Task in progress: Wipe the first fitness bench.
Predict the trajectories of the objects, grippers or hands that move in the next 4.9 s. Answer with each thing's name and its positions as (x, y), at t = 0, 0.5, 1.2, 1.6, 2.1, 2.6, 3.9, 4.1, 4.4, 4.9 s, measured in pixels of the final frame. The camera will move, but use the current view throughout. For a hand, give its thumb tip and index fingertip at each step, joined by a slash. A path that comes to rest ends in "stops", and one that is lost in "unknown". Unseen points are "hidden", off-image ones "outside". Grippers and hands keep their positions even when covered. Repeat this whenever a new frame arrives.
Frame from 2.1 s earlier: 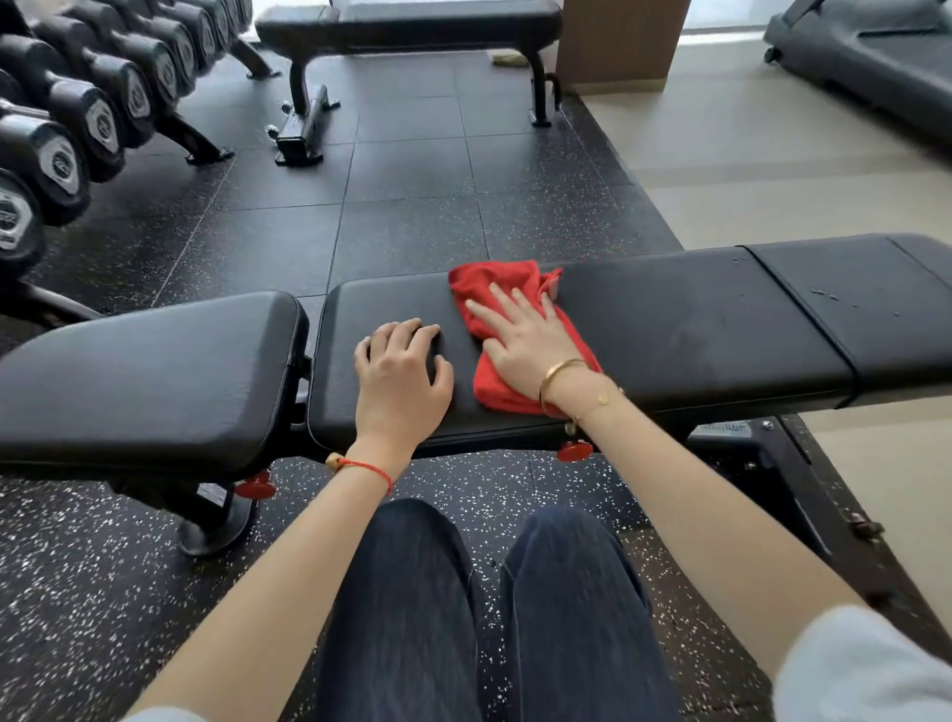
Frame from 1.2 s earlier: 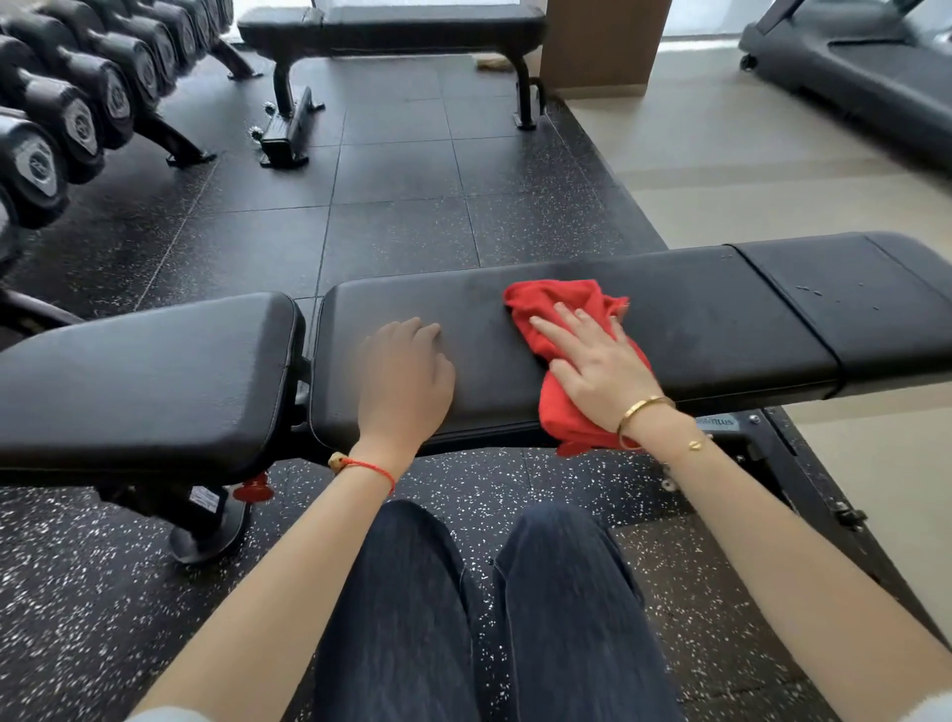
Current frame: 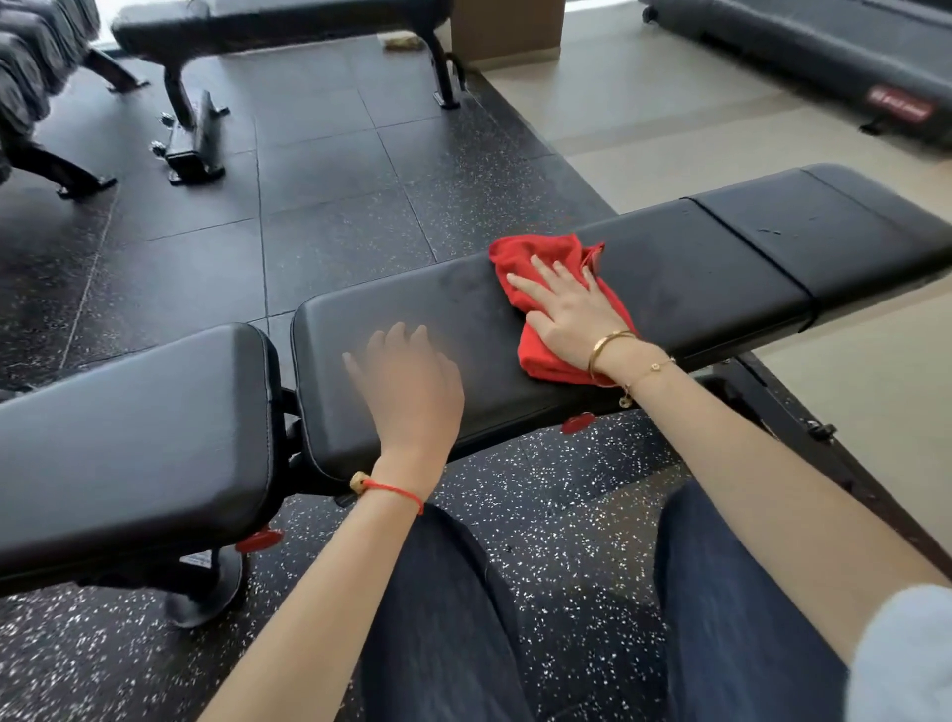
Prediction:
red cleaning cloth: (561, 308) (668, 279) (712, 270) (664, 269) (677, 239) (722, 264) (691, 264) (676, 236) (736, 279) (750, 240)
left hand: (435, 359)/(419, 332) (600, 306)/(578, 278) (606, 299)/(586, 274) (605, 301)/(586, 276) (604, 299)/(590, 273) (604, 299)/(587, 274) (606, 299)/(584, 277) (606, 299)/(585, 277) (608, 299)/(585, 277) (677, 281)/(655, 256)
right hand: (533, 310)/(514, 270) (647, 274)/(629, 238) (688, 274)/(665, 237) (643, 278)/(615, 243) (660, 238)/(635, 208) (702, 267)/(678, 229) (678, 263)/(647, 232) (654, 234)/(632, 205) (719, 283)/(690, 247) (731, 236)/(710, 208)

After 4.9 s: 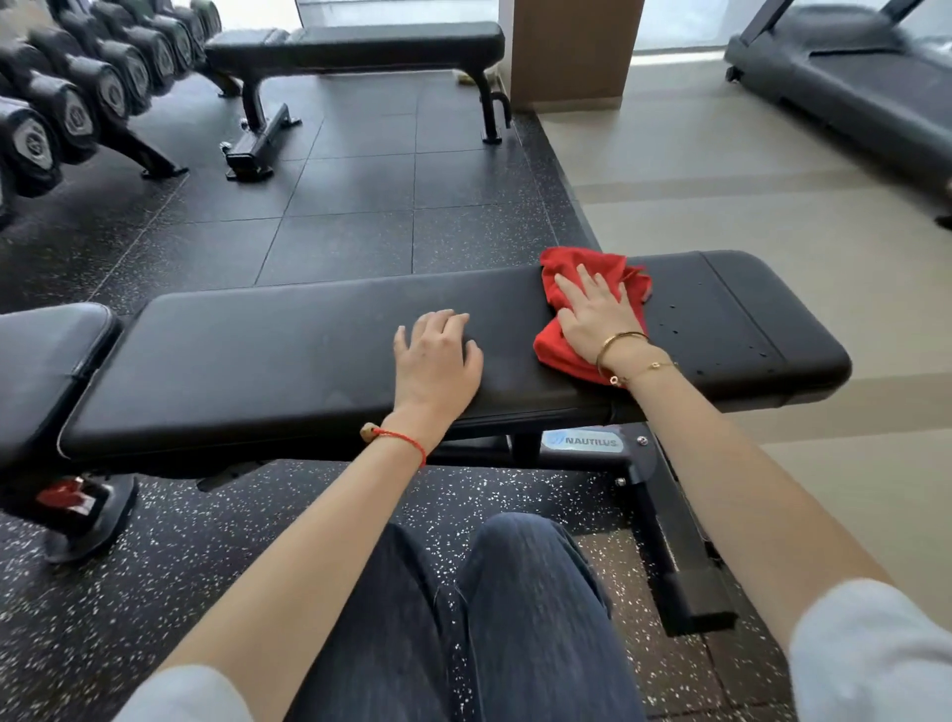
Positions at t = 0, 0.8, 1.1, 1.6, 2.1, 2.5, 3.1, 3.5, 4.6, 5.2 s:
red cleaning cloth: (592, 314) (623, 350) (670, 307) (650, 348) (593, 326) (654, 359) (711, 374) (709, 317) (747, 331) (770, 343)
left hand: (468, 341)/(462, 312) (503, 342)/(493, 315) (503, 343)/(494, 315) (504, 342)/(494, 313) (505, 344)/(494, 315) (509, 345)/(513, 325) (572, 348)/(567, 322) (565, 343)/(544, 315) stops
right hand: (565, 307)/(561, 275) (594, 341)/(583, 300) (638, 295)/(636, 264) (628, 336)/(613, 297) (563, 323)/(550, 286) (630, 339)/(630, 301) (694, 350)/(704, 314) (673, 308)/(665, 273) (719, 320)/(701, 285) (742, 334)/(721, 298)

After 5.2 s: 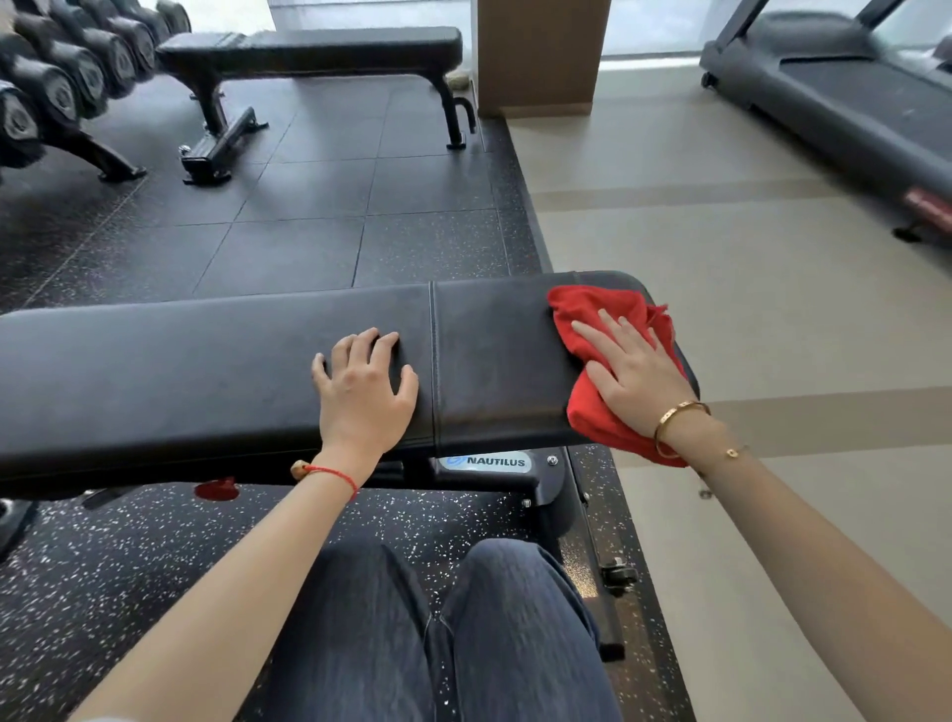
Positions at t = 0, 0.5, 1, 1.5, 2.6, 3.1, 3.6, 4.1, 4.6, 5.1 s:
red cleaning cloth: (620, 371) (555, 327) (575, 319) (592, 376) (486, 360) (469, 324) (429, 351) (399, 375) (369, 362) (427, 338)
left hand: (404, 367)/(390, 337) (405, 368)/(391, 340) (406, 368)/(390, 339) (404, 368)/(389, 339) (398, 362)/(388, 339) (304, 367)/(290, 337) (283, 377)/(271, 348) (287, 380)/(272, 349) (280, 377)/(271, 347) (280, 377)/(270, 346)
right hand: (591, 361)/(576, 322) (527, 321)/(513, 287) (543, 306)/(538, 276) (570, 368)/(555, 330) (450, 359)/(432, 318) (431, 312)/(432, 280) (397, 345)/(391, 306) (384, 378)/(366, 341) (338, 363)/(320, 327) (398, 332)/(390, 301)

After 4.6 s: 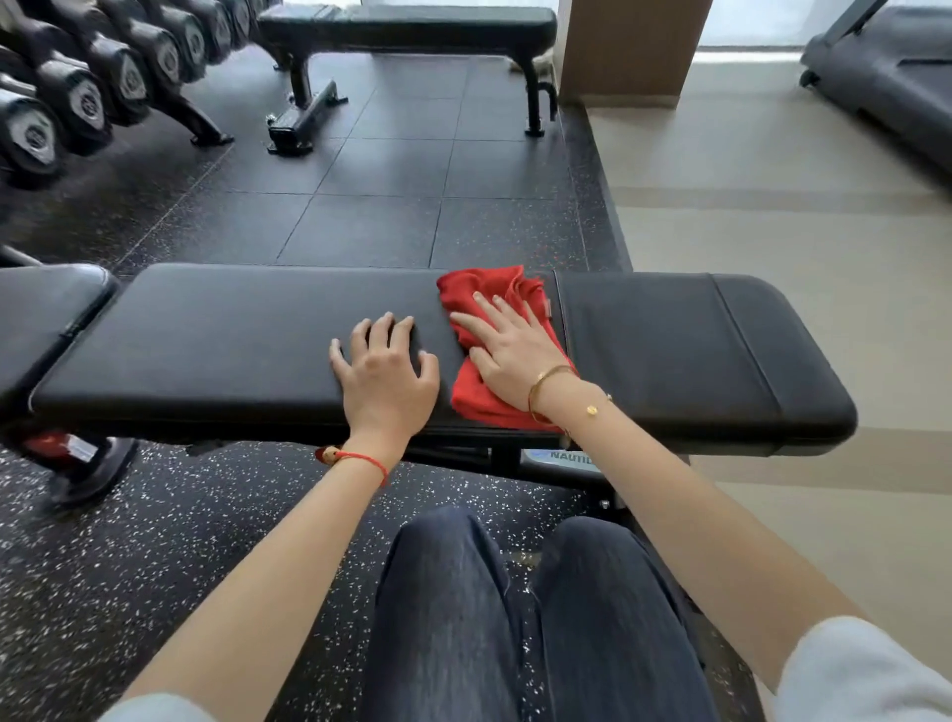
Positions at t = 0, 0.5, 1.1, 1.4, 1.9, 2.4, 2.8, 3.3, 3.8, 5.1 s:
red cleaning cloth: (503, 348) (560, 330) (595, 336) (633, 386) (656, 358) (731, 321) (779, 385) (698, 332) (673, 339) (532, 359)
left hand: (420, 354)/(406, 323) (421, 354)/(406, 322) (419, 354)/(408, 324) (446, 350)/(438, 321) (581, 355)/(575, 327) (584, 358)/(574, 329) (581, 359)/(574, 328) (584, 358)/(576, 327) (505, 354)/(499, 321) (441, 354)/(438, 327)
right hand: (474, 346)/(456, 309) (533, 321)/(523, 288) (562, 324)/(559, 287) (614, 374)/(602, 330) (635, 344)/(622, 306) (700, 301)/(701, 273) (759, 361)/(755, 323) (673, 319)/(660, 281) (648, 321)/(638, 286) (503, 349)/(490, 308)

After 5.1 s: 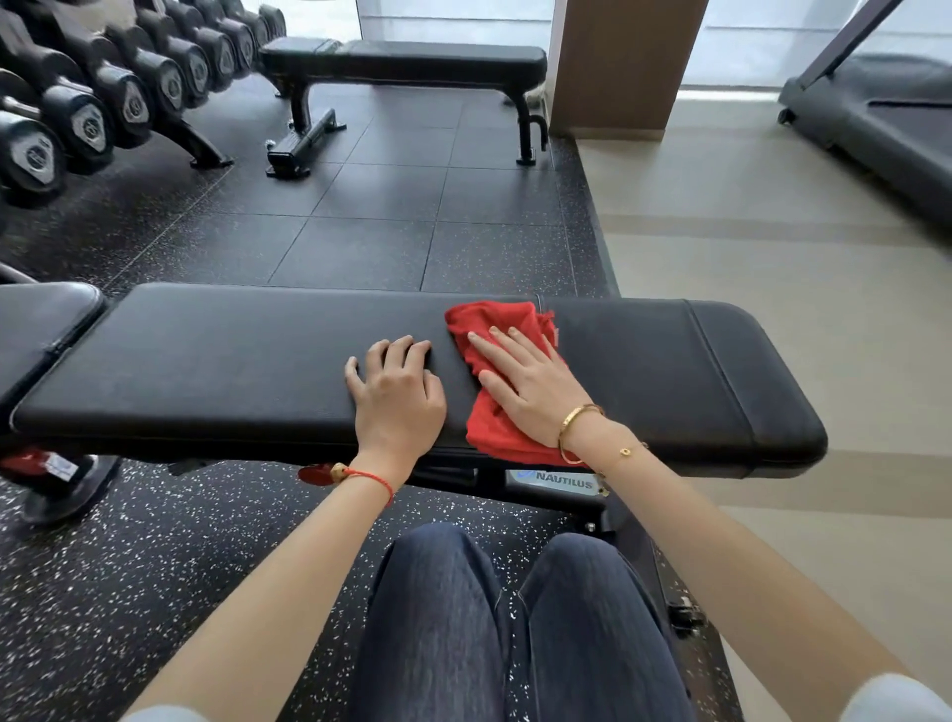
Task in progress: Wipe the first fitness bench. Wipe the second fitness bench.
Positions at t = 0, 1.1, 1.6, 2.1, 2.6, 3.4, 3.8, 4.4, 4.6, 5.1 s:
red cleaning cloth: (513, 381) (505, 375) (590, 326) hidden hidden outside outside outside outside outside
left hand: (424, 375)/(423, 348) (429, 376)/(419, 347) (420, 319)/(425, 293) unknown
right hand: (484, 371)/(473, 331) (521, 367)/(529, 334) (599, 309)/(614, 265) unknown

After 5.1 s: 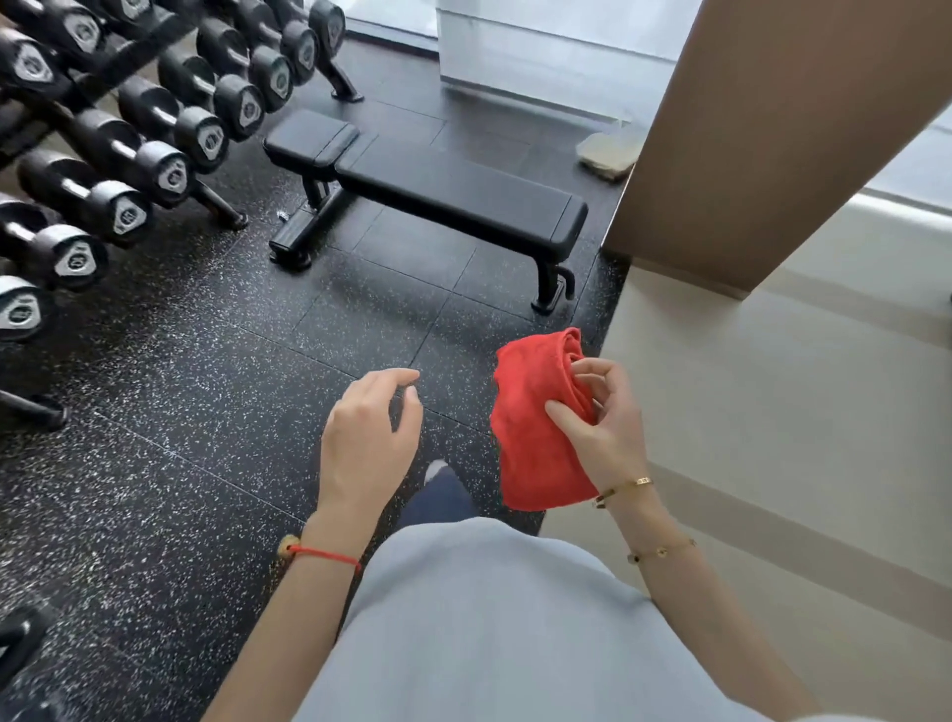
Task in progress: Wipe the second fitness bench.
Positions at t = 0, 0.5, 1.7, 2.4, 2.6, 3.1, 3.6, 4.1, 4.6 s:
red cleaning cloth: (543, 420) (508, 199) (544, 133) (537, 205) (535, 205) (547, 212) (556, 221) (550, 226) (544, 224)
left hand: (407, 393)/(413, 377) (412, 170)/(419, 164) (493, 117)/(497, 116) (498, 196)/(501, 192) stops
right hand: (548, 404)/(570, 375) (512, 192)/(531, 166) (545, 130)/(559, 116) (544, 199)/(556, 184) (521, 199)/(525, 185) (531, 205)/(537, 186) (544, 212)/(545, 196) (537, 219)/(542, 201) (530, 218)/(529, 200)

